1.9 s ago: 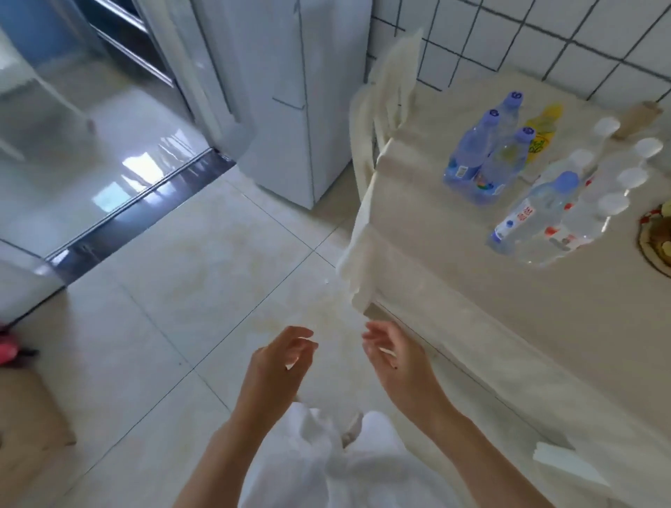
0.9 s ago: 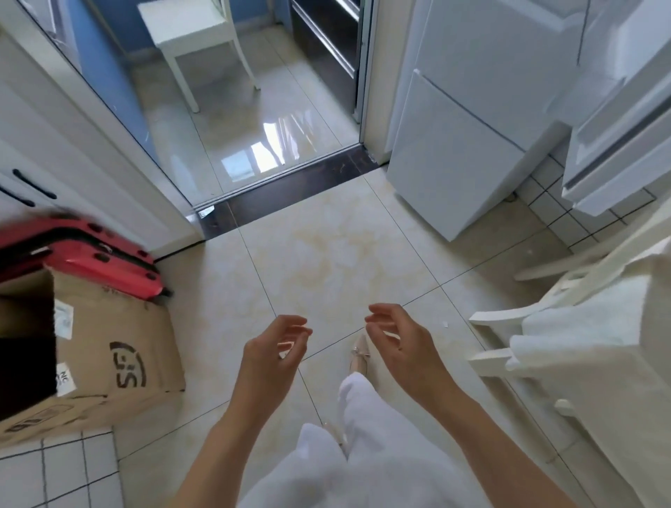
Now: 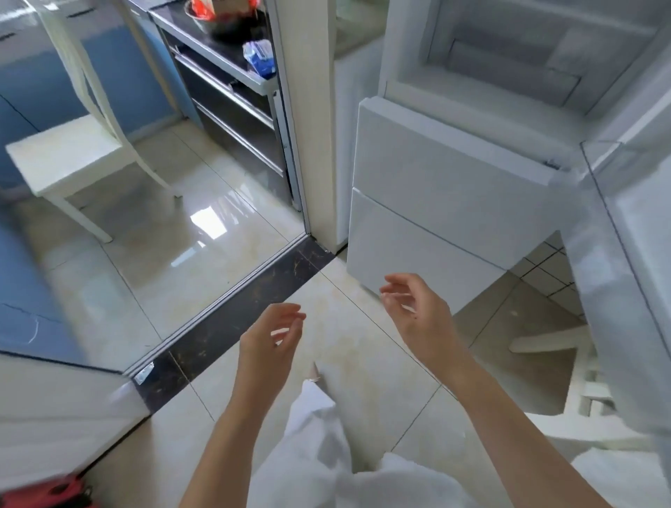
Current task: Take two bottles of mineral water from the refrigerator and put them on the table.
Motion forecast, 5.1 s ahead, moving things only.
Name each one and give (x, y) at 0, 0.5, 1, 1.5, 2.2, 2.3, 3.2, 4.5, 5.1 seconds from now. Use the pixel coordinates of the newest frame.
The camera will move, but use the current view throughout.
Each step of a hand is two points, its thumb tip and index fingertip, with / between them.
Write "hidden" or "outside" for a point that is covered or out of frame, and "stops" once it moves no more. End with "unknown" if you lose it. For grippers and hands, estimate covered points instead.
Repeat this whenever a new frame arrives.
blue water bottle with blue cap: hidden outside outside outside outside outside outside (397, 134) (322, 381)
clear water bottle with white cap and red label: hidden hidden outside outside outside outside outside (405, 195) (227, 507)
left hand: (295, 323)/(301, 311) (331, 149)/(342, 142) (436, 12)/outside outside outside outside outside (367, 155)/(393, 113) (264, 395)/(327, 362)
right hand: (384, 295)/(383, 281) (388, 143)/(393, 136) outside outside outside outside outside (362, 175)/(406, 199) (219, 428)/outside

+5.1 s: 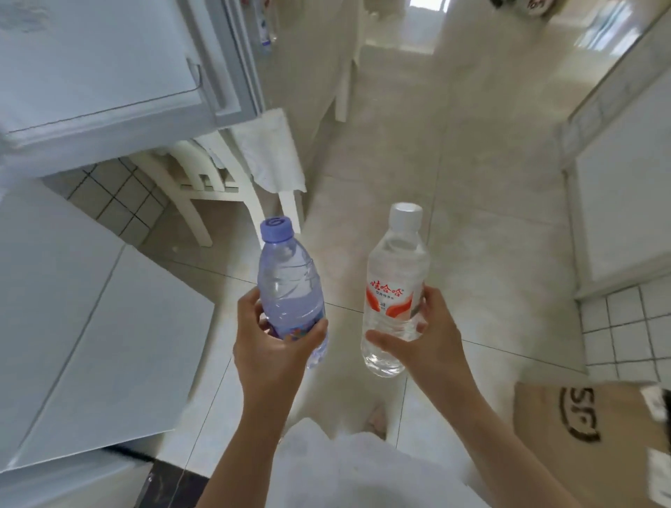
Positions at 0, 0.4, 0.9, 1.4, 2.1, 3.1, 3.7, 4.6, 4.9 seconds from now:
blue water bottle with blue cap: (291, 291) (408, 247) (415, 126) (396, 57) (339, 14) (231, 35) (236, 46) stops
clear water bottle with white cap and red label: (394, 293) (498, 254) (470, 118) (446, 42) outside (245, 14) (246, 23) stops
left hand: (325, 328)/(274, 292) (427, 285)/(386, 246) (429, 163)/(399, 131) (414, 83)/(384, 68) (360, 26)/(330, 23) (251, 41)/(230, 39) (251, 49)/(230, 45) (251, 49)/(227, 42) (248, 46)/(227, 48)
right hand: (365, 340)/(399, 292) (461, 296)/(492, 263) (445, 160)/(468, 137) (431, 79)/(444, 60) (374, 13)/outside (257, 35)/(244, 26) (258, 43)/(242, 29) (258, 45)/(244, 32) (259, 37)/(250, 29)

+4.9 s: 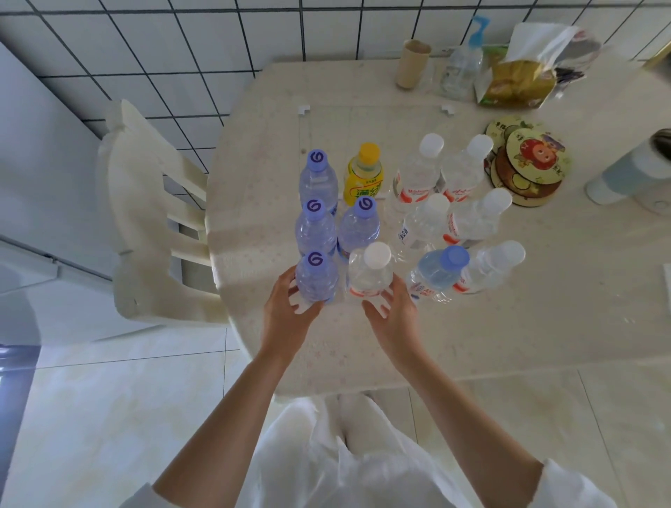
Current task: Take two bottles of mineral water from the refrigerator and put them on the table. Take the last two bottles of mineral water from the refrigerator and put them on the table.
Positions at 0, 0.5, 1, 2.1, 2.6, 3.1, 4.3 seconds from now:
left hand: (326, 300)/(303, 269) (340, 397)/(342, 386) outside outside outside outside outside
right hand: (362, 304)/(382, 273) (392, 372)/(392, 342) outside outside outside outside outside

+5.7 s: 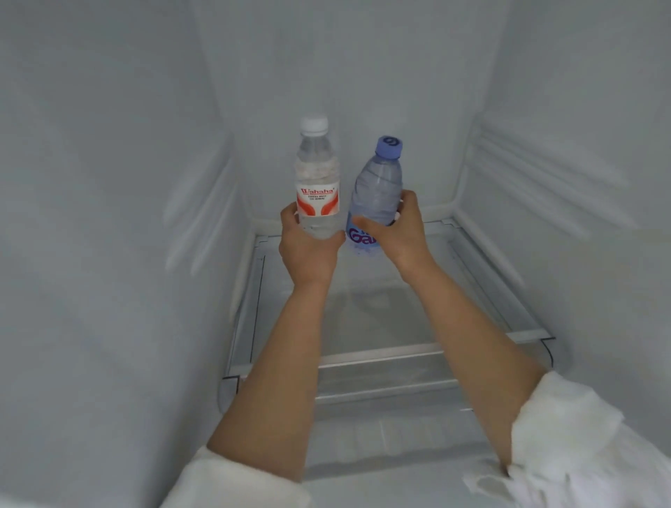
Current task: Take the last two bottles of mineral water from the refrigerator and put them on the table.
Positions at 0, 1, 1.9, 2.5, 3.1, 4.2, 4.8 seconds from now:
clear water bottle with white cap and red label: (318, 191) (338, 463) hidden hidden hidden hidden hidden
blue water bottle with blue cap: (375, 196) (535, 436) hidden hidden hidden hidden hidden
left hand: (344, 230)/(304, 207) (385, 450)/(317, 400) unknown
right hand: (354, 218)/(386, 198) (459, 446)/(526, 399) unknown

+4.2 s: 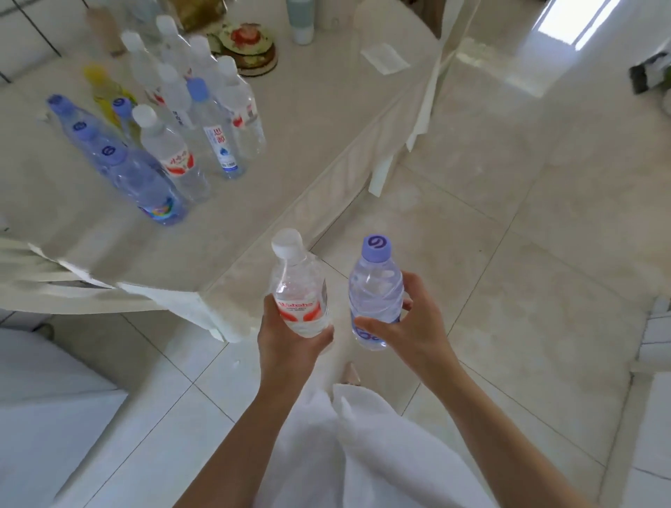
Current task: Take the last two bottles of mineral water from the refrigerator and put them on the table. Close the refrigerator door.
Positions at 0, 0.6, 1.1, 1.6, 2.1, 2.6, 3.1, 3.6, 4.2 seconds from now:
clear water bottle with white cap and red label: (298, 291) (242, 186) (235, 150) (237, 152) (244, 155) (243, 152) (246, 146) stops
blue water bottle with blue cap: (375, 293) (311, 183) (284, 136) (269, 128) (276, 143) stops
left hand: (336, 334)/(297, 294) (282, 211)/(239, 193) (270, 174)/(230, 163) (264, 160)/(224, 162) (270, 161)/(230, 165) (266, 161)/(235, 168) (269, 194)/(261, 186) (275, 362)/(268, 355) outside
right hand: (353, 324)/(383, 281) (306, 203)/(310, 169) (275, 153)/(279, 121) (270, 143)/(259, 114) (276, 153)/(271, 140) (281, 153)/(272, 131) (297, 155)/(291, 148) (283, 276)/(273, 275) (44, 455)/(20, 459)

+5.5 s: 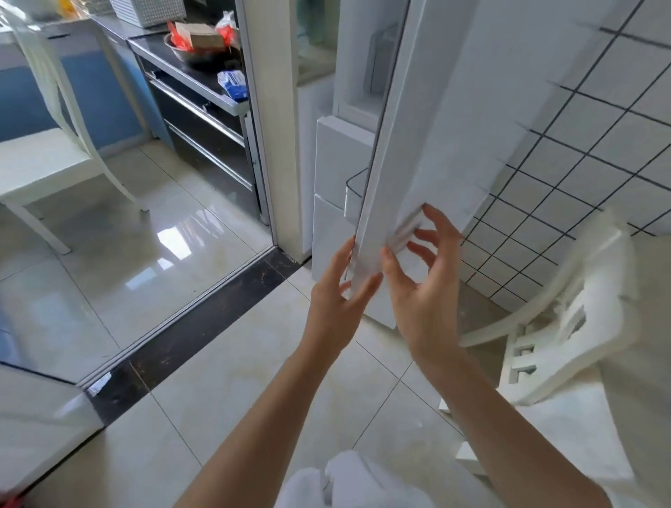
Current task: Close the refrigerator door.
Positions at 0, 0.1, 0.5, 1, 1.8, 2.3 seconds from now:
white refrigerator door: (446, 120) (446, 114) (445, 91) (437, 79) (501, 93) (494, 105)
left hand: (382, 271)/(360, 236) (358, 246)/(340, 220) (298, 181)/(298, 171) (287, 107)/(284, 100) (329, 68)/(321, 54) (331, 69)/(323, 53)
right hand: (384, 248)/(424, 209) (356, 233)/(395, 193) (306, 170)/(326, 127) (304, 113)/(290, 87) (352, 80)/(338, 61) (353, 72)/(337, 63)

